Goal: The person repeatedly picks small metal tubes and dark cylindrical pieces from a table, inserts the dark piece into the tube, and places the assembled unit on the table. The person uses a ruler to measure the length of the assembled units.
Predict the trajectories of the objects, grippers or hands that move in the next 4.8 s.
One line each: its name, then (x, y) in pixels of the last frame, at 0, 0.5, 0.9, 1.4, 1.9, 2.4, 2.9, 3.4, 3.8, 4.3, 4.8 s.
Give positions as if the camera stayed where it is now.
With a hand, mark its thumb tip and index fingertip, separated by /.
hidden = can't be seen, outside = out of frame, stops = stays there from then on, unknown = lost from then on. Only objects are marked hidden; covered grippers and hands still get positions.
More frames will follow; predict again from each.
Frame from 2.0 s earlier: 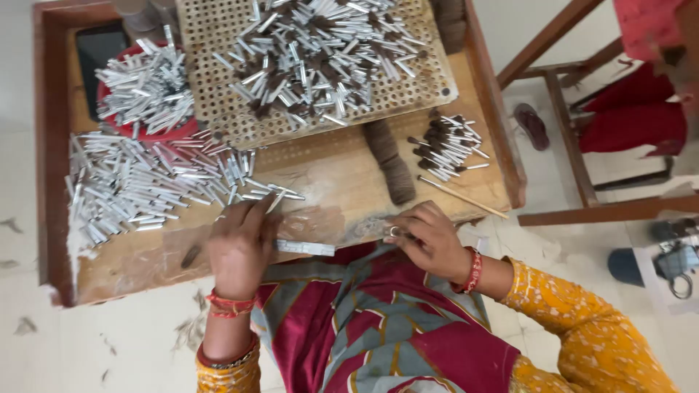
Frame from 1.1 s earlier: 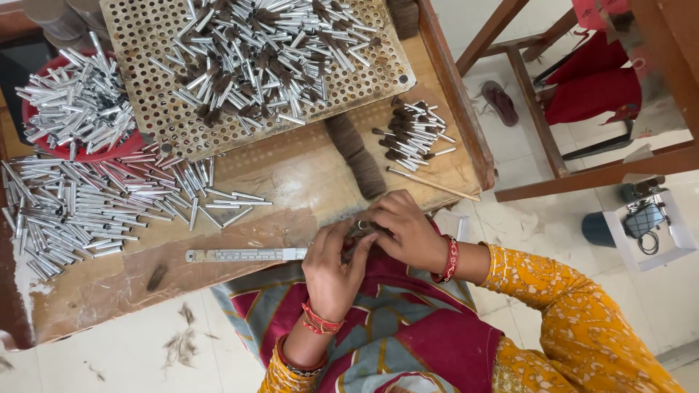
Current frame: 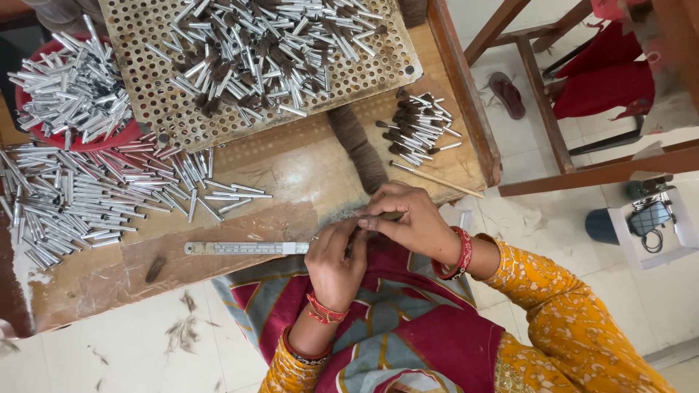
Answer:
small dark bristle tuft: (360, 223) (366, 239) (370, 250) (365, 256) (365, 240) hidden hidden hidden hidden hidden (378, 245)
left hand: (361, 230)/(354, 220) (363, 246)/(378, 248) (369, 254)/(376, 253) (367, 253)/(366, 252) (363, 249)/(361, 246) (370, 212)/(369, 196) (364, 193)/(353, 184) (369, 195)/(364, 185) (372, 190)/(365, 180) (355, 239)/(347, 234) (371, 249)/(368, 245)
right hand: (365, 224)/(361, 215) (384, 242)/(376, 236) (384, 252)/(377, 246) (398, 267)/(383, 236) (392, 260)/(384, 231) (402, 218)/(396, 203) (391, 220)/(378, 203) (393, 217)/(383, 205) (397, 223)/(387, 209) (401, 235)/(390, 218) (395, 257)/(385, 239)

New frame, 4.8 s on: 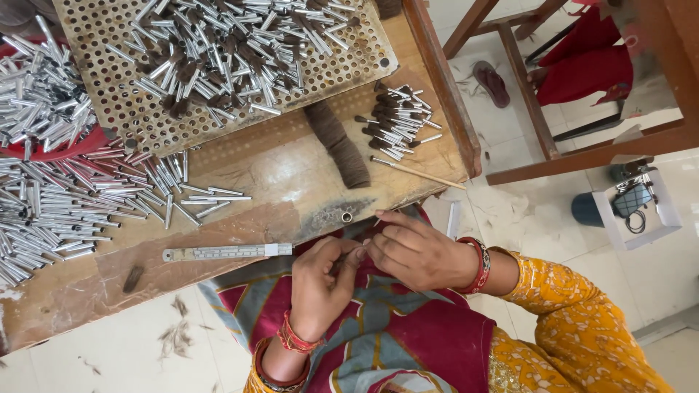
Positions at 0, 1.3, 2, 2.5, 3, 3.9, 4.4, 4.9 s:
small brass bristle-shaping cup: (346, 217) (357, 222) (355, 227) (355, 232) (352, 221) (355, 215) stops
small dark bristle tuft: (364, 247) (356, 221) (354, 224) (354, 230) (352, 219) (355, 214) stops
left hand: (357, 251)/(355, 247) (350, 230)/(349, 213) (351, 238)/(331, 207) (348, 242)/(330, 207) (209, 223)/(203, 221) (233, 222)/(219, 205) (358, 234)/(341, 220) (356, 224)/(342, 210)
right hand: (381, 258)/(370, 241) (369, 222)/(364, 214) (370, 245)/(352, 218) (364, 241)/(356, 223) (359, 230)/(351, 214) (360, 225)/(356, 210) (366, 221)/(356, 205) (367, 224)/(357, 207)

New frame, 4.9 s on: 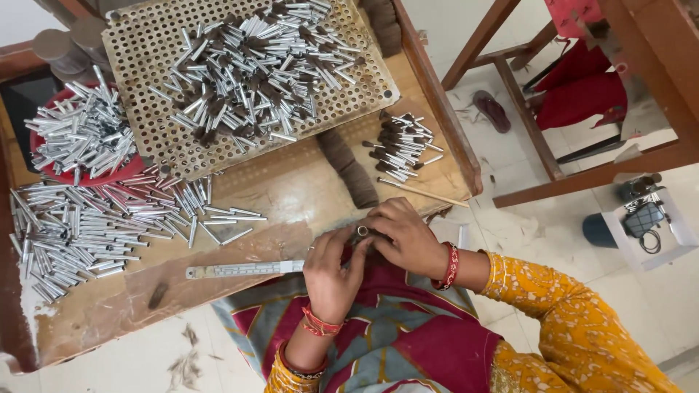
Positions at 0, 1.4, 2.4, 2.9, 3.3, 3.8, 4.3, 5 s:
small dark bristle tuft: (363, 230) (365, 255) (369, 271) (359, 273) (372, 264) (369, 263) (371, 264) (361, 248)
small silver metal tube: hidden hidden hidden hidden hidden hidden (231, 246) (389, 288)
left hand: (364, 239)/(351, 227) (359, 262)/(372, 259) (363, 272)/(364, 272) (356, 277)/(361, 275) (231, 243)/(226, 241) (235, 250)/(227, 246) (215, 260)/(218, 250) (387, 294)/(383, 286)
right hand: (375, 240)/(365, 224) (379, 259)/(373, 253) (385, 278)/(370, 256) (379, 280)/(364, 273) (382, 268)/(373, 259) (381, 265)/(369, 257) (384, 267)/(373, 258) (374, 249)/(368, 240)

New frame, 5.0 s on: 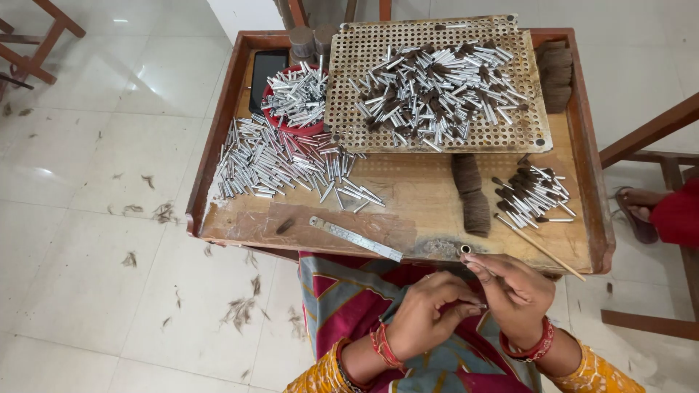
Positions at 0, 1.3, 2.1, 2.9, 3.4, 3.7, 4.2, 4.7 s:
small dark bristle tuft: (465, 260) (463, 279) (458, 275) (462, 279) (468, 279) (461, 280) (474, 278) (444, 257)
small silver metal tube: (479, 306) (459, 286) (450, 284) (455, 279) (458, 276) (452, 280) (452, 271) (426, 248)
left hand: (475, 311)/(474, 301) (451, 273)/(452, 273) (444, 273)/(443, 268) (449, 279)/(445, 271) (445, 275)/(443, 271) (442, 275)/(441, 272) (449, 273)/(450, 263) (423, 249)/(426, 245)
right hand: (476, 265)/(475, 255) (475, 289)/(476, 278) (473, 289)/(467, 271) (475, 294)/(470, 272) (471, 295)/(474, 268) (460, 301)/(466, 268) (480, 277)/(485, 261) (502, 289)/(492, 273)

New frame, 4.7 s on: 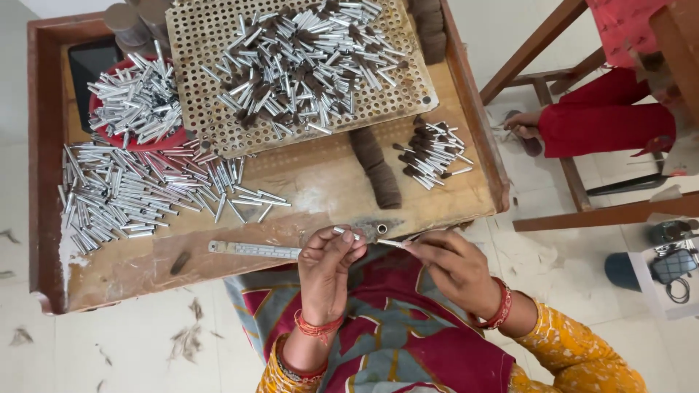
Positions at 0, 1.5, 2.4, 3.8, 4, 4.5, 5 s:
small dark bristle tuft: (366, 238) hidden hidden (330, 246) (382, 192) (402, 168) hidden
small silver metal tube: (346, 234) (370, 237) (368, 246) (345, 248) (396, 197) (417, 178) (417, 178)
left hand: (344, 236)/(345, 231) (369, 257)/(364, 248) (363, 270)/(351, 262) (306, 259)/(296, 239) (317, 243)/(313, 224) (391, 176)/(392, 159) (378, 191)/(377, 158)
right hand: (426, 254)/(413, 242) (374, 250)/(371, 244) (375, 252)/(372, 247) (351, 257)/(339, 245) (401, 211)/(394, 197) (427, 217)/(408, 204) (407, 194)/(393, 163)

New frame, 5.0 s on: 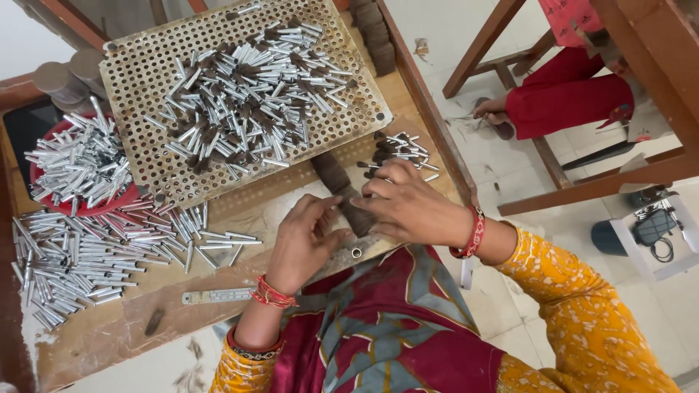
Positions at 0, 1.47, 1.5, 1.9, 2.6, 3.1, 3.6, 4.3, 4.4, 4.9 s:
small brass bristle-shaping cup: (356, 253) (356, 253) (356, 253) (356, 253) (285, 238) (277, 240) stops
thick bunch of dark brown bristles: (360, 223) (360, 220) (368, 219) (407, 219) (401, 243) (366, 237) (364, 238) (372, 243) (372, 243) (366, 237)
left hand: (344, 230)/(337, 197) (359, 232)/(349, 220) (360, 232)/(348, 221) (343, 245)/(331, 212) (294, 241)/(285, 231) (331, 252)/(318, 222) (337, 264)/(323, 214) (342, 228)/(323, 189) (339, 227)/(320, 188) (314, 271)/(308, 208)
right hand: (374, 229)/(354, 201) (378, 233)/(371, 215) (381, 232)/(373, 212) (419, 226)/(413, 207) (407, 254)/(399, 236) (378, 249)/(366, 230) (398, 223)/(394, 206) (396, 221)/(368, 175) (396, 219)/(367, 175) (420, 258)/(376, 187)

